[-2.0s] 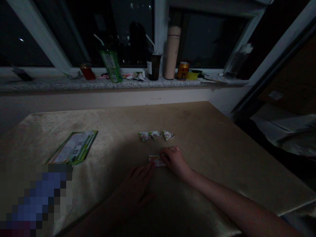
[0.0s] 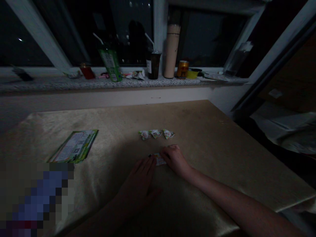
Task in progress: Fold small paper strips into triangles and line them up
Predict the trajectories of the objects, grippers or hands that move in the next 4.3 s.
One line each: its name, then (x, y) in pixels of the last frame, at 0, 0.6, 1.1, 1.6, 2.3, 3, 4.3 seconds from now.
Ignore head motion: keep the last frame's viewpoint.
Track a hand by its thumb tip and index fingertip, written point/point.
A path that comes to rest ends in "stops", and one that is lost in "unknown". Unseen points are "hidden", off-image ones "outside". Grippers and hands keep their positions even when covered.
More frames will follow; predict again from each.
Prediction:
left hand: (160, 188)/(158, 162) (160, 189)/(158, 162) (161, 189)/(159, 163) (151, 185)/(157, 160) (147, 189)/(158, 165) (144, 181)/(153, 164) (139, 184)/(155, 168)
right hand: (161, 153)/(162, 158) (162, 153)/(163, 154) (161, 172)/(155, 161) (165, 178)/(155, 167) stops

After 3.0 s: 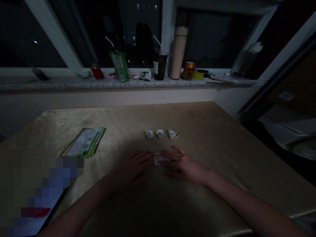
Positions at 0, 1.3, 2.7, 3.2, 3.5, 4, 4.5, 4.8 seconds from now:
left hand: (148, 178)/(158, 162) (144, 181)/(160, 166) (156, 175)/(159, 168) (155, 177)/(158, 169) (159, 176)/(157, 169) (153, 182)/(160, 170) (153, 180)/(160, 164) (155, 182)/(161, 165)

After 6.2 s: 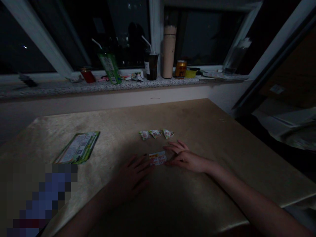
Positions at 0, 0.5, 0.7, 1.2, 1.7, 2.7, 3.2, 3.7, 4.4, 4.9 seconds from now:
small printed paper strip: (157, 158) (157, 158) (156, 159) (155, 159) (153, 164) (155, 161) stops
left hand: (148, 183)/(156, 167) (148, 179)/(155, 169) (148, 179)/(156, 168) (150, 181)/(156, 168) (145, 170)/(151, 156) (150, 186)/(155, 166) (147, 193)/(154, 169) (148, 193)/(158, 171) (152, 195)/(159, 169) (154, 200)/(161, 170)
right hand: (172, 166)/(168, 169) (169, 167)/(167, 168) (163, 174)/(158, 169) (162, 172)/(156, 169) (159, 164)/(153, 156) (161, 173)/(154, 165) (164, 169)/(160, 169) (159, 163)/(163, 161) (160, 162)/(166, 160) (158, 162)/(166, 160)

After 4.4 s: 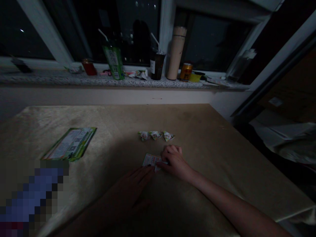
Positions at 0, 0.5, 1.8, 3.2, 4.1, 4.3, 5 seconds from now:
left hand: (148, 200)/(157, 172) (150, 206)/(160, 174) (151, 204)/(159, 174) (152, 206)/(159, 175) (149, 204)/(159, 174) (146, 209)/(157, 176) (148, 210)/(158, 175)
right hand: (157, 164)/(164, 163) (156, 164)/(165, 163) (158, 162)/(164, 162) (161, 166)/(166, 161) (166, 164)/(168, 159) (167, 164)/(168, 160) (161, 167)/(159, 157)

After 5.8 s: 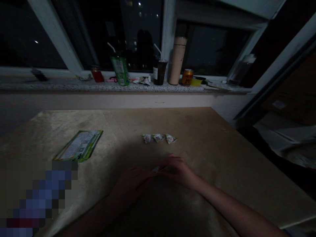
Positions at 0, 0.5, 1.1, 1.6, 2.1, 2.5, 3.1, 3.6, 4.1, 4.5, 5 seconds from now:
small printed paper strip: (156, 169) (157, 166) (158, 167) (158, 167) (157, 167) (157, 167) (159, 169) (159, 167) (160, 164) stops
left hand: (151, 179)/(156, 176) (150, 168)/(151, 169) (148, 176)/(157, 166) (153, 183)/(157, 169) (152, 180)/(156, 172) (150, 179)/(156, 174) (150, 187)/(159, 177) (151, 185)/(158, 176) (150, 189)/(159, 173) (148, 185)/(158, 170) (149, 193)/(158, 169)
right hand: (159, 175)/(155, 167) (161, 164)/(162, 153) (162, 164)/(161, 154) (162, 163)/(159, 155) (163, 191)/(154, 170) (162, 184)/(157, 171) (164, 183)/(162, 175) (166, 175)/(164, 171) (162, 172)/(168, 171) (159, 166)/(167, 167) (159, 166)/(168, 168)

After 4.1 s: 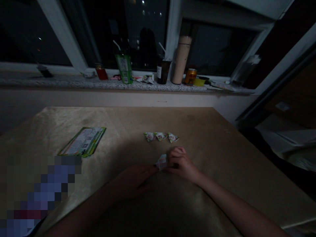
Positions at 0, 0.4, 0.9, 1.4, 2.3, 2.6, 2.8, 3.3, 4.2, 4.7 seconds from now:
left hand: (152, 185)/(161, 171) (150, 182)/(160, 168) (151, 189)/(160, 167) (155, 195)/(161, 165) (157, 199)/(162, 168) (153, 199)/(160, 169) (154, 201)/(161, 168) (151, 196)/(160, 168) (154, 191)/(163, 170) (153, 193)/(162, 169)
right hand: (164, 170)/(170, 169) (161, 163)/(169, 165) (161, 164)/(169, 166) (162, 163)/(170, 166) (162, 165)/(174, 164) (162, 165)/(174, 164) (162, 164)/(173, 166) (161, 165)/(170, 165) (160, 165)/(170, 165) (170, 163)/(172, 157)

